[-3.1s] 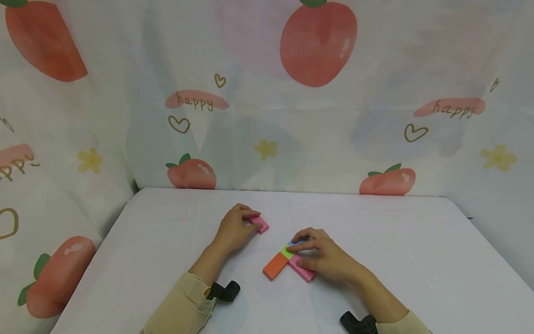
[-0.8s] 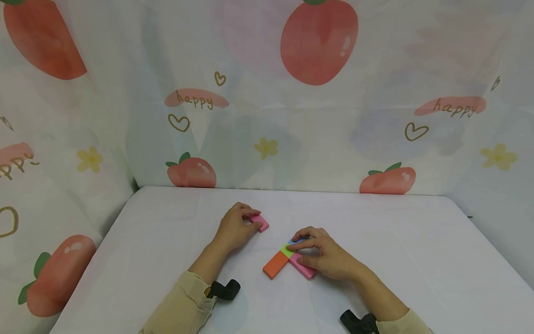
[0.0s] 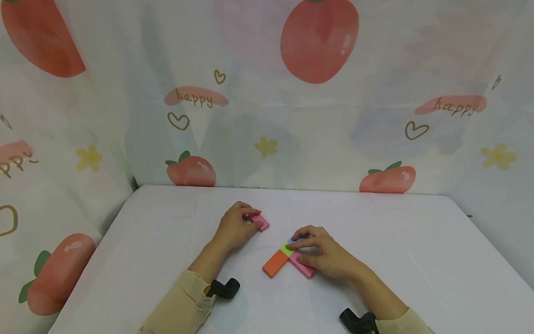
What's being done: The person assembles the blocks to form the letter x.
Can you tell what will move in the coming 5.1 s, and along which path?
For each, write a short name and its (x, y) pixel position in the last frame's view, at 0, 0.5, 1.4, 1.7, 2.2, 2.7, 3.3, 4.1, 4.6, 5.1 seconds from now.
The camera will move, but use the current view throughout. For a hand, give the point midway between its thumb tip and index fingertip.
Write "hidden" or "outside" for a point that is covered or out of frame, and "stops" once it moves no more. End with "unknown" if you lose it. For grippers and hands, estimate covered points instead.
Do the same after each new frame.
left hand: (271, 217) (272, 219) (273, 220) (274, 221) (274, 222) (274, 223) (274, 223) stops

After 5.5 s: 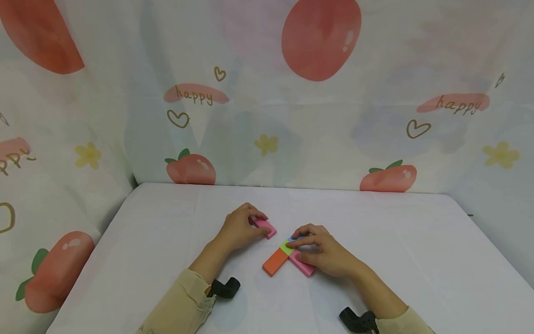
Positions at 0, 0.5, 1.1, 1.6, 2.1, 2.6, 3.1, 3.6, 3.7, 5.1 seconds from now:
pink rectangular block: (266, 228) (267, 229) (269, 230) (270, 231) (271, 232) (272, 231) (273, 232) stops
left hand: (278, 225) (279, 226) (282, 227) (282, 228) (284, 228) (284, 229) (286, 229) (287, 231) stops

